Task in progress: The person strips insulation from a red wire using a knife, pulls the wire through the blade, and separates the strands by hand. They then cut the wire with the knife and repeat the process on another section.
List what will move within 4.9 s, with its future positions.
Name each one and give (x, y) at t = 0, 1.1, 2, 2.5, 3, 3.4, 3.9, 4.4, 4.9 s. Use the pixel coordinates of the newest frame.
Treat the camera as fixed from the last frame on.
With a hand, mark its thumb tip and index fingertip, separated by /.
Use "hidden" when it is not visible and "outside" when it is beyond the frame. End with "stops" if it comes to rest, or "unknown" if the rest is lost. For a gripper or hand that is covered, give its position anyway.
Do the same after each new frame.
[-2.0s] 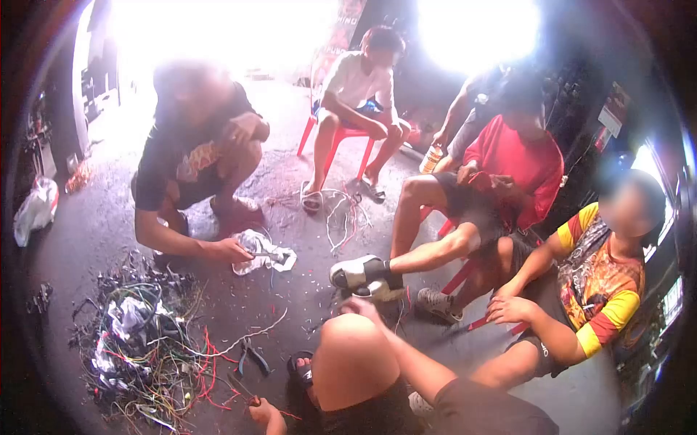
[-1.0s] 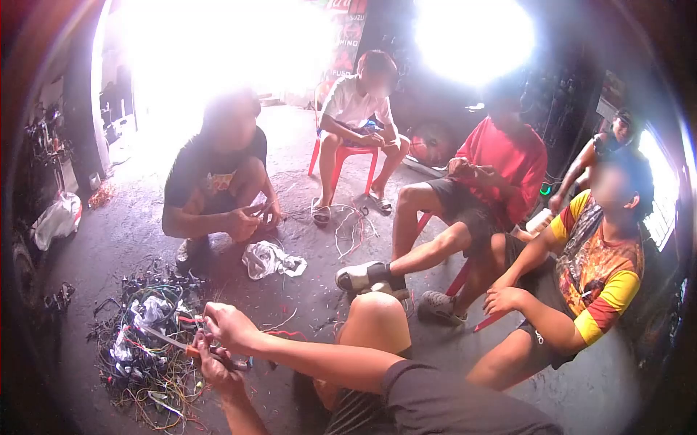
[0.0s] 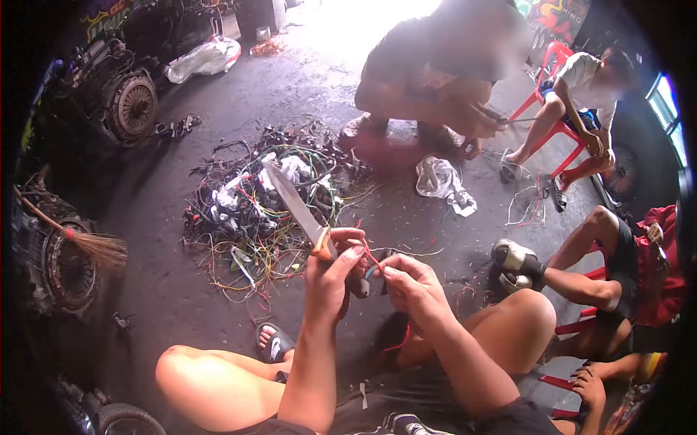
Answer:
knife with orange and black handle: (318, 238) (306, 213) (295, 238) (297, 257) (314, 255) (317, 262) (364, 295) (362, 297) (300, 254)
red wire: (380, 268) (362, 273) (354, 293) (373, 278) (351, 291) (368, 284) (376, 298) (374, 301) (380, 298)
left hand: (358, 247)/(360, 234) (359, 264)/(360, 228) (345, 284)/(349, 250) (325, 269)/(333, 266) (342, 274)/(337, 275) (340, 270)/(336, 284) (350, 301)/(340, 292) (346, 293)/(336, 295) (287, 262)/(281, 265)
right hand: (388, 267)/(377, 274) (367, 278)/(362, 279) (362, 302)/(355, 303) (377, 281)/(367, 277) (357, 296)/(354, 296) (371, 287)/(368, 280) (385, 288)/(374, 282) (384, 293)/(371, 286) (387, 300)/(374, 290)

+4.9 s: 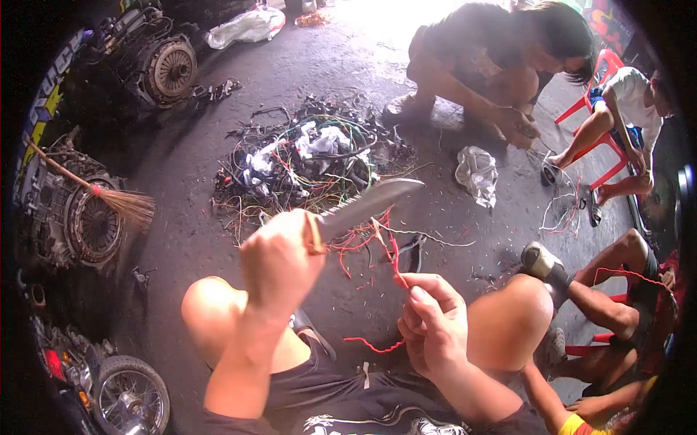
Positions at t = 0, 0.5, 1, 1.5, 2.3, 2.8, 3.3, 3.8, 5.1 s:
knife with orange and black handle: (327, 226) (390, 285) (389, 285) (388, 285) (377, 287) (337, 245) (333, 243) (384, 282) (332, 242)
left hand: (311, 233)/(305, 236) (370, 288)/(361, 280) (371, 287)/(361, 276) (371, 279)/(361, 278) (362, 290)/(350, 286) (374, 257)/(383, 261) (357, 244)/(346, 261) (370, 282)/(353, 277) (328, 255)/(314, 256)
right hand: (413, 290)/(401, 276) (418, 281)/(401, 261) (417, 281)/(400, 262) (409, 286)/(396, 266) (416, 291)/(399, 265) (403, 287)/(387, 282) (403, 280)/(384, 256) (414, 285)/(391, 254) (415, 299)/(390, 260)

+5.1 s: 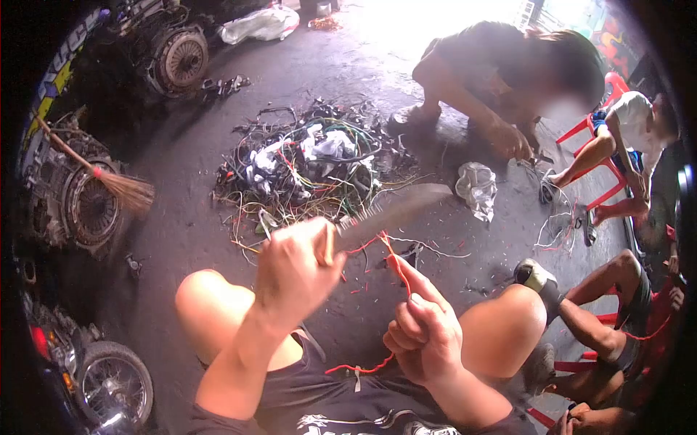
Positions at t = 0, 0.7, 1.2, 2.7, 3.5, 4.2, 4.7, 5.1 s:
knife with orange and black handle: (340, 239) (387, 285) (334, 244) (387, 287) (382, 290) (332, 244) (306, 245) (296, 236)
red wire: (409, 293) (404, 290) (405, 284) (406, 281) (402, 288) (385, 271) (406, 271) (397, 263)
left hand: (335, 252)/(322, 252) (372, 284)/(361, 274) (337, 260)/(323, 258) (365, 274)/(358, 274) (367, 294)/(354, 285) (381, 260)/(382, 261) (360, 252)/(353, 257) (349, 242)/(348, 232)
right hand: (419, 298)/(395, 261) (411, 297)/(390, 262) (415, 299)/(395, 267) (411, 297)/(395, 272) (413, 290)/(392, 264) (387, 274)/(381, 273) (427, 256)/(419, 263) (406, 267)/(396, 264)

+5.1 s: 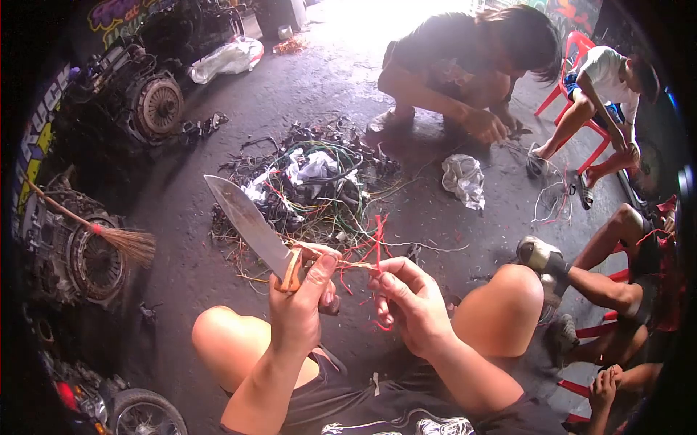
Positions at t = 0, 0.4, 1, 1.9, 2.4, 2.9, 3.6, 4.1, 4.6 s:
knife with orange and black handle: (283, 263) (305, 277) (313, 265) (307, 260) (270, 247) (251, 249) (274, 260) (284, 247) (277, 238)
red wire: (378, 271) (384, 274) (384, 278) (362, 281) (332, 256) (334, 268) (348, 254) (368, 245) (331, 267)
left hand: (330, 260)/(329, 251) (361, 279)/(361, 255) (355, 266)/(357, 268) (352, 269)/(354, 273) (317, 246)/(318, 248) (295, 247)/(296, 246) (313, 258)/(311, 259) (319, 238)/(320, 243) (310, 226)/(322, 229)
right hand: (387, 273)/(380, 271) (392, 276)/(382, 281) (383, 282)/(387, 284) (369, 293)/(369, 281) (344, 265)/(340, 263) (344, 277)/(344, 278) (358, 259)/(354, 265) (385, 235)/(382, 244) (343, 286)/(346, 293)

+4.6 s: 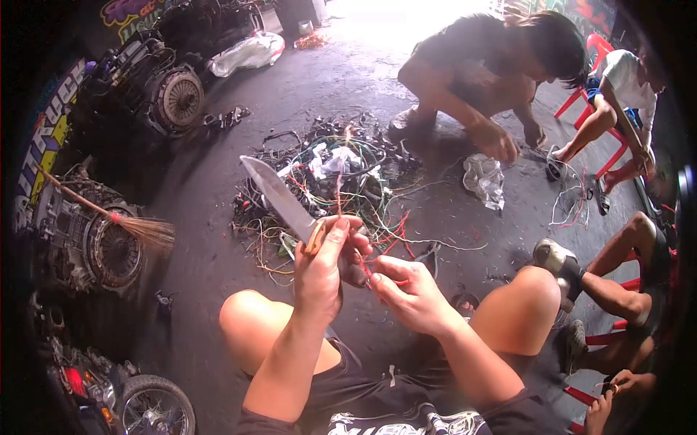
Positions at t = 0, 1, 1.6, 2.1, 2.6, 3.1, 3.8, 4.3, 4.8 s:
knife with orange and black handle: (308, 232) (291, 234) (308, 235) (354, 253) (357, 255) (374, 279) (378, 283) (403, 277) (389, 259)
red wire: (359, 261) (351, 263) (353, 264) (406, 247) (411, 239) (426, 248) (430, 255) (460, 241) (446, 248)
left hand: (341, 220)/(353, 224) (318, 220)/(333, 222) (336, 226)/(356, 233) (392, 258)/(393, 263) (388, 266)/(378, 250) (410, 292)/(399, 278) (418, 290)/(410, 275) (437, 287)/(433, 274) (419, 271)/(404, 260)
right hand: (371, 279)/(373, 286) (375, 287)/(371, 257) (365, 278)/(365, 268) (421, 238)/(417, 237) (424, 246)/(409, 236) (421, 250)/(408, 247) (436, 243)/(421, 242) (458, 243)/(444, 239) (469, 243)/(456, 241)

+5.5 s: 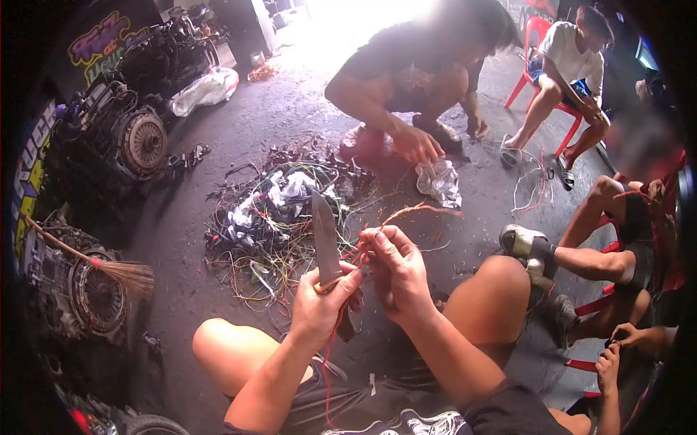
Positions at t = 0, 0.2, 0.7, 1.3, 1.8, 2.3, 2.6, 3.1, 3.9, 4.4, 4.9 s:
knife with orange and black handle: (330, 274) (331, 271) (336, 274) (331, 282) (326, 289) (342, 278) (338, 277) (335, 279) (310, 284) (301, 280) (289, 244)
red wire: (362, 248) (364, 250) (361, 244) (371, 236) (367, 245) (373, 243) (372, 237) (370, 244) (347, 238) (338, 240) (322, 224)
left hand: (360, 275)/(358, 270) (362, 268)/(354, 266) (359, 270)/(357, 269) (357, 275)/(351, 269) (356, 275)/(348, 271) (369, 270)/(365, 271) (370, 277)/(361, 270) (360, 273)/(363, 276) (332, 279)/(340, 282) (333, 273)/(331, 266) (314, 231)/(318, 229)
right hand: (379, 236)/(373, 238) (375, 240)/(373, 240) (372, 237)/(368, 237) (376, 235)/(363, 235) (381, 236)/(373, 231) (387, 236)/(385, 236) (386, 229)/(383, 231) (387, 224)/(384, 226) (368, 206)/(364, 209) (358, 192)/(349, 192) (336, 211)/(310, 212)

